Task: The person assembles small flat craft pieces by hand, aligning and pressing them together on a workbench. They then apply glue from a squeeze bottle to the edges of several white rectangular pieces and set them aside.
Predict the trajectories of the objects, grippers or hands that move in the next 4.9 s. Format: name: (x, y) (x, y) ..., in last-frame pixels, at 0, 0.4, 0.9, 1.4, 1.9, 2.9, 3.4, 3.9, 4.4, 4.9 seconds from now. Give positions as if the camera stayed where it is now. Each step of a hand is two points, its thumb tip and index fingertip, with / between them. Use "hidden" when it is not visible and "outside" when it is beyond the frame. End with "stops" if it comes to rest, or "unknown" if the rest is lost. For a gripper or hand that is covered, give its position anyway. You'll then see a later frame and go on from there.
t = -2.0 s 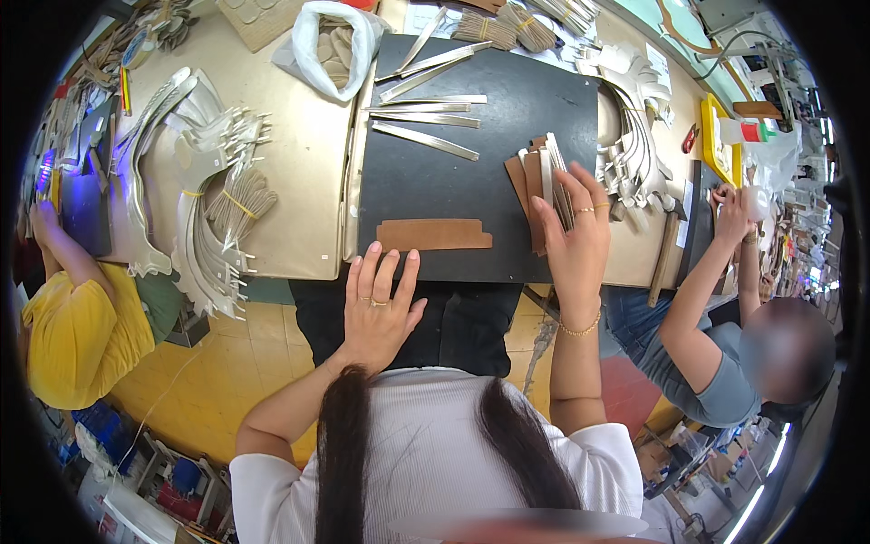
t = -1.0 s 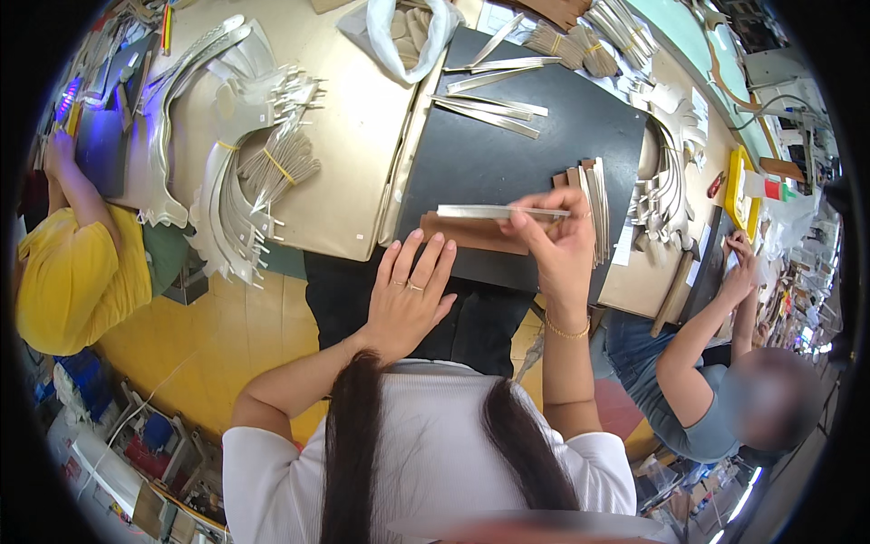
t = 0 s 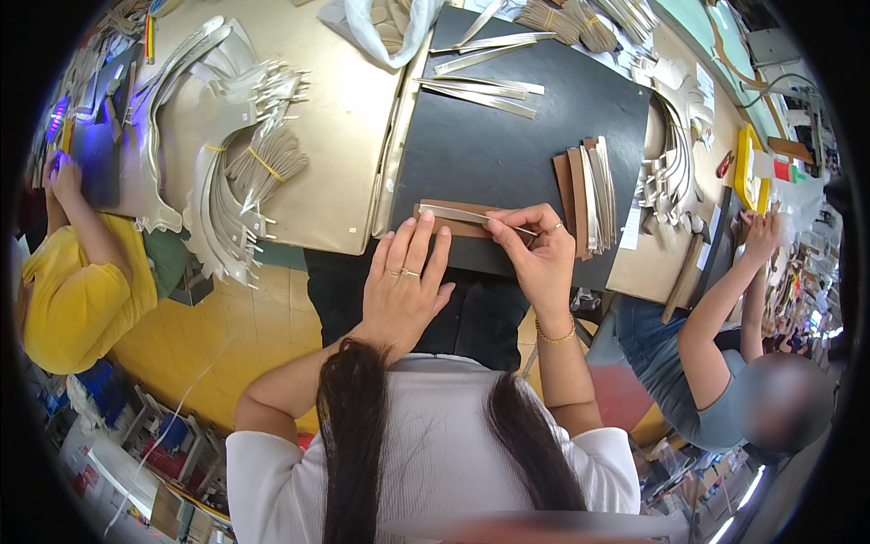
narrow metallic strip: (476, 218) (469, 215) (464, 213) (465, 213) (465, 211) (454, 219) (452, 231) (469, 242) (477, 212) (447, 234)
left hand: (443, 285)/(446, 230) (446, 278)/(452, 219) (442, 270)/(463, 216) (450, 279)/(462, 226) (438, 283)/(446, 235) (441, 263)/(443, 213) (450, 268)/(438, 206) (430, 235)/(431, 208) (413, 209)/(418, 199) (441, 217)/(424, 213)
right hand: (493, 223)/(504, 223) (516, 218)/(524, 215) (516, 213)/(525, 209) (487, 222)/(485, 205) (477, 218)/(480, 205) (481, 236)/(478, 218) (484, 246)/(483, 230) (489, 248)/(500, 244) (520, 247)/(525, 226) (471, 233)/(466, 213)

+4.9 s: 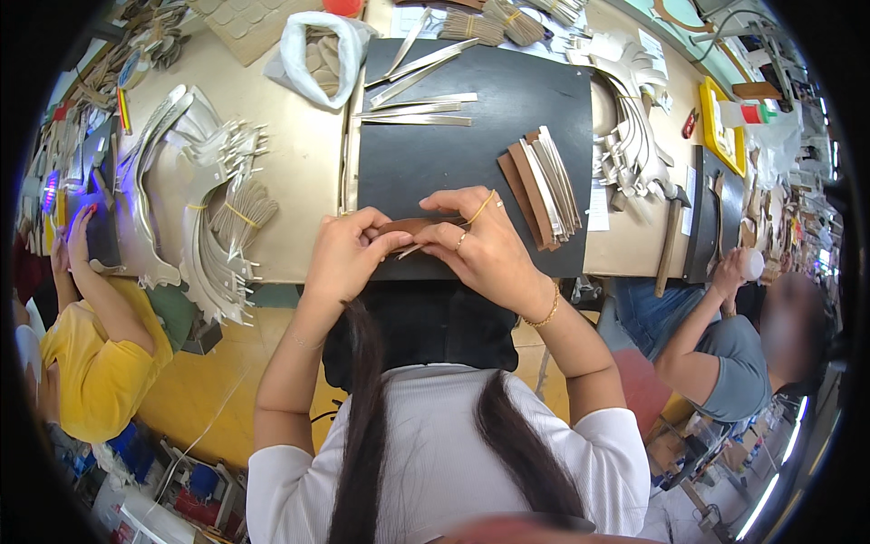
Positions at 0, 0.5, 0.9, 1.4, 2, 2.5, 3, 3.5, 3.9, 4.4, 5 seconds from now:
narrow metallic strip: (412, 250) (554, 181) stops
narrow metallic strip: (419, 120) (419, 120) (385, 121) (417, 184) (422, 231) (426, 232) (429, 232) (425, 231) (422, 230) (424, 227) (421, 241)
brown notched leather piece: (432, 234) (540, 190) stops
brown notched leather piece: (408, 226) (424, 224) (425, 239) (425, 239) (425, 239) (425, 239) (425, 239) (425, 239) (425, 239) (423, 242) (417, 239)
left hand: (405, 236)/(390, 235) (396, 243)/(380, 207) (434, 292)/(432, 253) (434, 294)/(430, 250) (426, 296)/(416, 247) (428, 299)/(416, 246) (425, 299)/(417, 247) (421, 290)/(413, 234) (421, 285)/(431, 231) (431, 296)/(418, 242) (404, 297)/(397, 257)
right hand: (432, 245)/(421, 228) (555, 158)/(567, 130) (396, 127)/(397, 115) (420, 167)/(412, 130) (457, 234)/(451, 225) (456, 231)/(448, 224) (464, 232)/(464, 225) (471, 224)/(479, 223) (469, 223)/(480, 218) (447, 232)/(445, 217) (452, 247)/(446, 234)

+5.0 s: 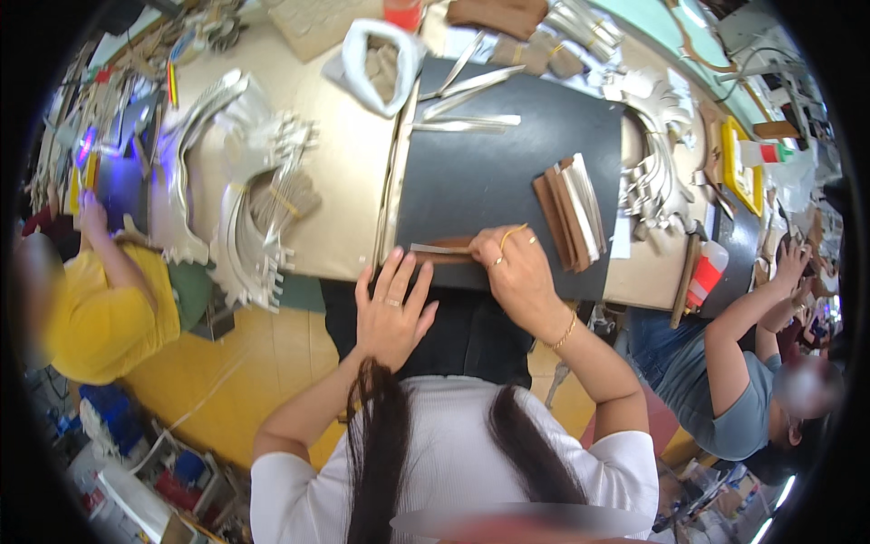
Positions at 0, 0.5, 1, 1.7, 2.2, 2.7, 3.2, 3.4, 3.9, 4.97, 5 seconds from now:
narrow metallic strip: (455, 250) (579, 195) stops
narrow metallic strip: (458, 126) (458, 126) (428, 127) (460, 171) (464, 233) (462, 234) (462, 234) (462, 235) (457, 235) (458, 230) (456, 223)
brown notched leather piece: (455, 245) (572, 203) stops
brown notched leather piece: (446, 258) (463, 241) (463, 241) (463, 241) (463, 241) (463, 241) (463, 241) (463, 241) (463, 241) (458, 239) (459, 235)
left hand: (430, 305)/(429, 265) (435, 303)/(433, 256) (439, 300)/(441, 248) (450, 310)/(443, 251) (448, 306)/(439, 246) (448, 306)/(440, 246) (445, 306)/(439, 245) (445, 305)/(437, 246) (446, 295)/(449, 233) (448, 284)/(417, 217) (452, 282)/(422, 217)
right hand: (484, 259)/(480, 246) (584, 214)/(596, 198) (429, 138)/(432, 128) (482, 178)/(485, 159) (493, 237)/(494, 231) (493, 237)/(493, 232) (491, 238)/(491, 233) (503, 239)/(505, 236) (504, 232)/(511, 235) (490, 244)/(494, 229) (490, 244)/(494, 232)

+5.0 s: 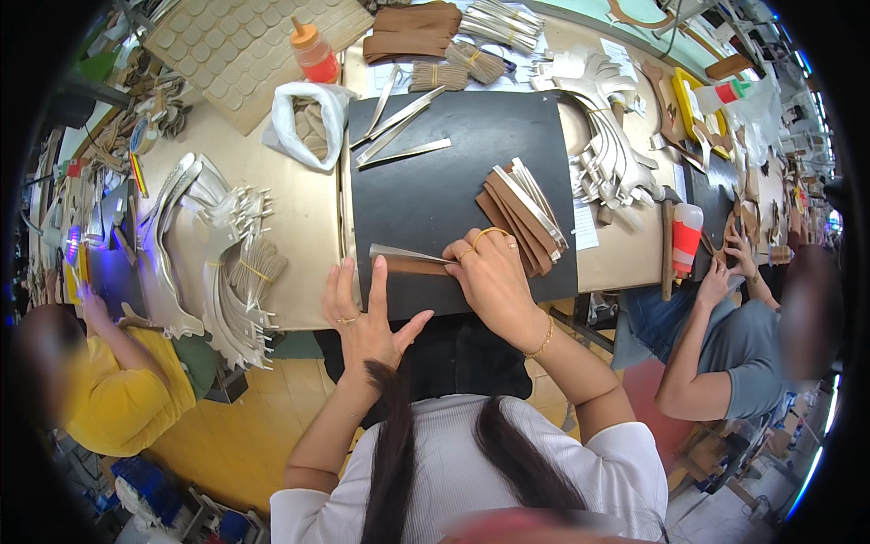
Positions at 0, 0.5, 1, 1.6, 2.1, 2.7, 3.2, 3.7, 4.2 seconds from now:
narrow metallic strip: (416, 254) (518, 207) stops
brown notched leather piece: (419, 267) (511, 216) stops
small stack of brown leather pieces: hidden hidden hidden (396, 58) (393, 55) (466, 47) (415, 239) stops
left hand: (425, 311)/(378, 259) (445, 281)/(422, 235) (436, 271)/(418, 225) (397, 110)/(387, 86) (399, 83)/(393, 70) (380, 56)/(381, 50) (386, 248)/(366, 220) (453, 293)/(433, 243) (451, 292)/(432, 245)
right hand: (452, 268)/(453, 255) (544, 224)/(560, 182) (421, 46)/(420, 41) (391, 57)/(386, 45) (388, 46)/(388, 37) (430, 10)/(432, 4) (407, 51)/(408, 44) stops

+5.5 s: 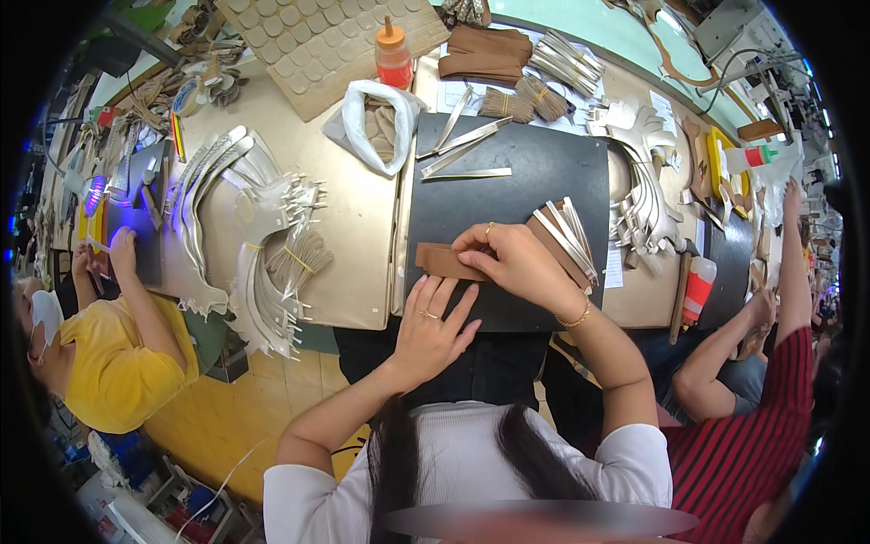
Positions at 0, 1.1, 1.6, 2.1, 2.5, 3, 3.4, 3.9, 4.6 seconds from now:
narrow metallic strip: (468, 174) (468, 174) (468, 174) (447, 174) (492, 210) (461, 281) stops
brown notched leather piece: (455, 261) (461, 256) (460, 259) (459, 279) stops
left hand: (473, 324)/(473, 285) (476, 317)/(469, 278) (448, 297)/(447, 265) (463, 323)/(453, 284) (461, 330)/(447, 287) (462, 324)/(445, 282) (461, 326)/(443, 282) (459, 325)/(444, 280) (458, 323)/(456, 274)
right hand: (463, 256)/(459, 247) (480, 254)/(479, 251) (475, 258)/(478, 246) (451, 182)/(452, 169) (503, 218)/(492, 210) (482, 283)/(488, 282) (477, 279)/(486, 277) (477, 282)/(484, 278) (502, 288)/(507, 287)

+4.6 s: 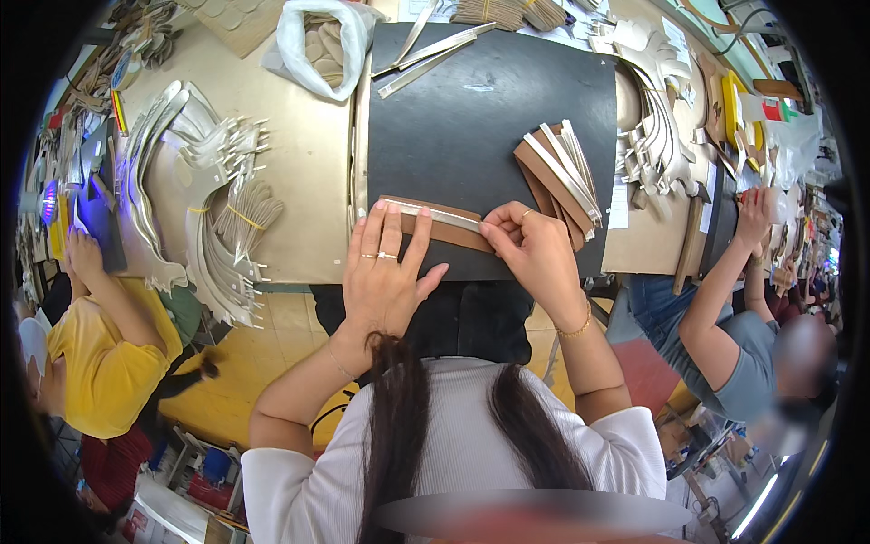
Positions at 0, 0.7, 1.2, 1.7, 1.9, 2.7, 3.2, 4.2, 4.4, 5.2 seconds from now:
narrow metallic strip: (438, 216) (437, 214) (414, 219) (416, 221) (418, 226) (559, 158) (564, 175) stops
narrow metallic strip: (415, 72) (415, 72) (415, 72) (415, 72) (415, 72) (415, 72) (396, 95) (441, 225) stops
small stack of brown leather pieces: hidden hidden hidden (413, 215) (416, 217) (442, 214) (436, 223) stops
brown notched leather piece: (440, 226) (435, 226) (413, 233) (416, 234) (417, 236) (549, 174) (551, 178) (555, 185) stops
left hand: (437, 267)/(430, 211) (441, 286)/(446, 220) (404, 245)/(392, 211) (395, 237)/(403, 219) (394, 239)/(402, 225) (424, 262)/(405, 221) (433, 271)/(415, 222) stops
right hand: (486, 226)/(492, 225) (495, 248)/(488, 221) (445, 231)/(432, 206) (452, 236)/(433, 212) (453, 236)/(435, 217) (554, 164)/(566, 144) (414, 88)/(404, 75) (487, 232)/(482, 226) (487, 231)/(481, 225) (485, 225)/(480, 219)

